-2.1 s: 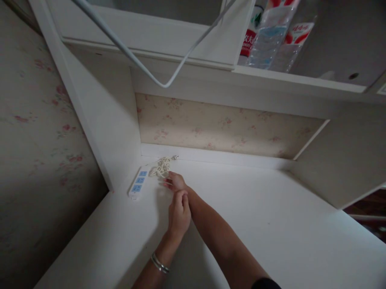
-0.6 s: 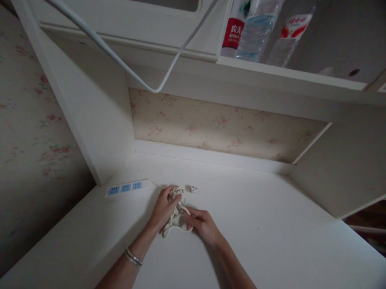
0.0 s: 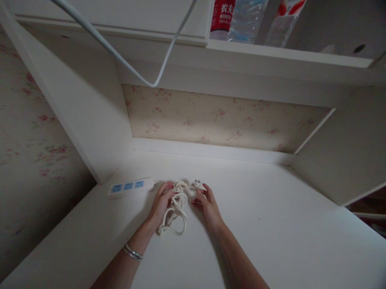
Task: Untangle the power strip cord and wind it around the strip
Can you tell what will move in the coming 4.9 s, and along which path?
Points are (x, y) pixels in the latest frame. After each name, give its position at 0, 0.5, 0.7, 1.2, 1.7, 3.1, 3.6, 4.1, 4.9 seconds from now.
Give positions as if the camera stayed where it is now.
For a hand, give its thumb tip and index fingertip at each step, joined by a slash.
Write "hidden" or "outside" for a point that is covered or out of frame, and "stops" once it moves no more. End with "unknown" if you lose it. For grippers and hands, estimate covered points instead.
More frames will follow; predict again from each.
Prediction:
white power strip with tangled cord: (177, 204) (184, 213) (184, 215) (182, 220) (186, 221) stops
left hand: (175, 192)/(174, 184) (184, 192)/(186, 191) (184, 193)/(186, 192) (187, 195)/(190, 198) (188, 200)/(187, 191) (190, 204)/(191, 192) (190, 204)/(189, 191) (190, 204)/(187, 189) (184, 194)/(185, 192)
right hand: (199, 191)/(202, 185) (206, 188)/(202, 185) (207, 189)/(205, 181) (208, 188)/(201, 181) (208, 189)/(201, 186) (204, 192)/(197, 188) (204, 192)/(198, 189) (204, 192)/(202, 184) (200, 195)/(197, 187)

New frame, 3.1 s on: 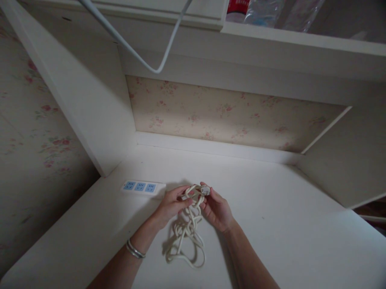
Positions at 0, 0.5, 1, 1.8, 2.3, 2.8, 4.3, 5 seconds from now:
white power strip with tangled cord: (189, 218) (190, 218) (189, 216) (189, 218) (187, 218) (187, 216) (197, 214) (199, 209)
left hand: (195, 201)/(195, 188) (194, 201)/(193, 187) (194, 201)/(192, 185) (188, 190)/(189, 188) (186, 191)/(187, 188) (187, 190)/(184, 180) (188, 194)/(193, 188) (190, 196)/(195, 190)
right hand: (209, 189)/(202, 185) (209, 189)/(202, 185) (208, 189)/(207, 181) (204, 191)/(201, 183) (202, 192)/(202, 183) (202, 190)/(202, 184) (210, 188)/(211, 184) (210, 192)/(215, 190)

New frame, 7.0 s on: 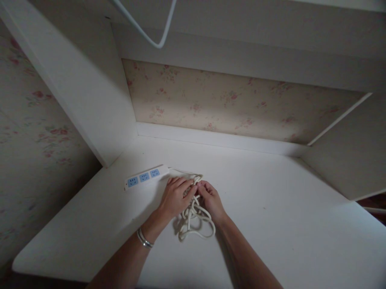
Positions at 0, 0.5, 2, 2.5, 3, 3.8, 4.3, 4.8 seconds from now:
white power strip with tangled cord: (193, 207) (193, 207) (192, 202) (194, 202) (194, 206) (199, 208) (201, 209) (201, 210)
left hand: (194, 188)/(196, 185) (194, 186)/(195, 186) (190, 182)/(191, 177) (194, 189)/(195, 187) (194, 188)/(192, 180) (197, 193)/(198, 192) (200, 197)/(198, 196) (196, 198)/(196, 199)
right hand: (199, 185)/(195, 187) (198, 183)/(193, 186) (214, 176)/(209, 173) (220, 177)/(220, 172) (225, 176)/(225, 171) (213, 180)/(209, 174) (211, 181)/(210, 174) (215, 178)/(212, 177)

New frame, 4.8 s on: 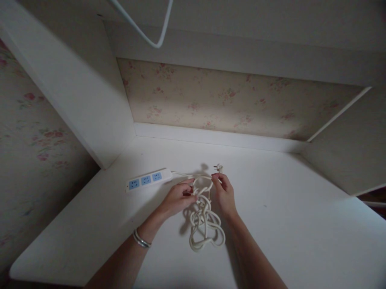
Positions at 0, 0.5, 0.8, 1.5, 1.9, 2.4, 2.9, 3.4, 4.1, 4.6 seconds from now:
white power strip with tangled cord: (202, 210) (203, 210) (204, 210) (203, 211) (203, 209) (198, 208) (186, 205) (186, 206) (186, 206) (187, 203)
left hand: (197, 199)/(197, 199) (198, 200)/(199, 202) (200, 203)/(199, 187) (200, 203)/(207, 193) (197, 196)/(197, 201) (196, 189)/(196, 190) (191, 185)/(190, 188) (192, 183)/(191, 188) (191, 182)/(192, 186) (190, 178)/(189, 181)
right hand: (215, 177)/(213, 177) (216, 176)/(218, 169) (215, 176)/(214, 170) (213, 178)/(214, 171) (216, 180)/(211, 176) (207, 186)/(210, 188) (218, 181)/(220, 170) (229, 178)/(223, 180) (235, 171)/(231, 172) (216, 175)/(213, 175)

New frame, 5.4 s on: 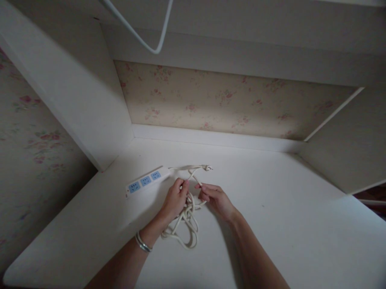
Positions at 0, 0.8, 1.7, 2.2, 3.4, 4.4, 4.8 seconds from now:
white power strip with tangled cord: (188, 209) (186, 208) (185, 210) (187, 205) (188, 195) stops
left hand: (189, 182)/(188, 190) (184, 181)/(187, 179) (182, 178)/(184, 178) (180, 178)/(180, 176) (192, 185)/(187, 174) (193, 184)/(189, 175) (193, 184)/(190, 175)
right hand: (203, 187)/(196, 189) (209, 184)/(201, 180) (203, 193)/(208, 202) (223, 173)/(218, 179) (199, 185)/(197, 187) stops

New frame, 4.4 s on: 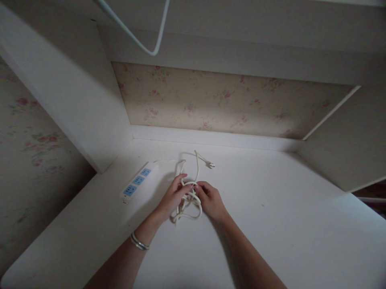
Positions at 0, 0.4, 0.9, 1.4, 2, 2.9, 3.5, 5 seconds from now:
white power strip with tangled cord: (188, 196) (190, 196) (194, 192) (196, 189) (195, 188) (198, 191) (198, 190) (201, 187)
left hand: (192, 184)/(188, 175) (192, 184)/(189, 176) (193, 188)/(189, 172) (194, 189)/(190, 174) (192, 186)/(189, 186) (194, 194)/(201, 189) (192, 193)/(195, 187) (190, 193)/(197, 189)
right hand: (196, 187)/(192, 187) (197, 184)/(194, 187) (202, 181)/(198, 183) (204, 179)/(200, 182) (205, 179)/(200, 182) (205, 180)/(201, 183) (207, 179)/(202, 183) (213, 175)/(210, 181)

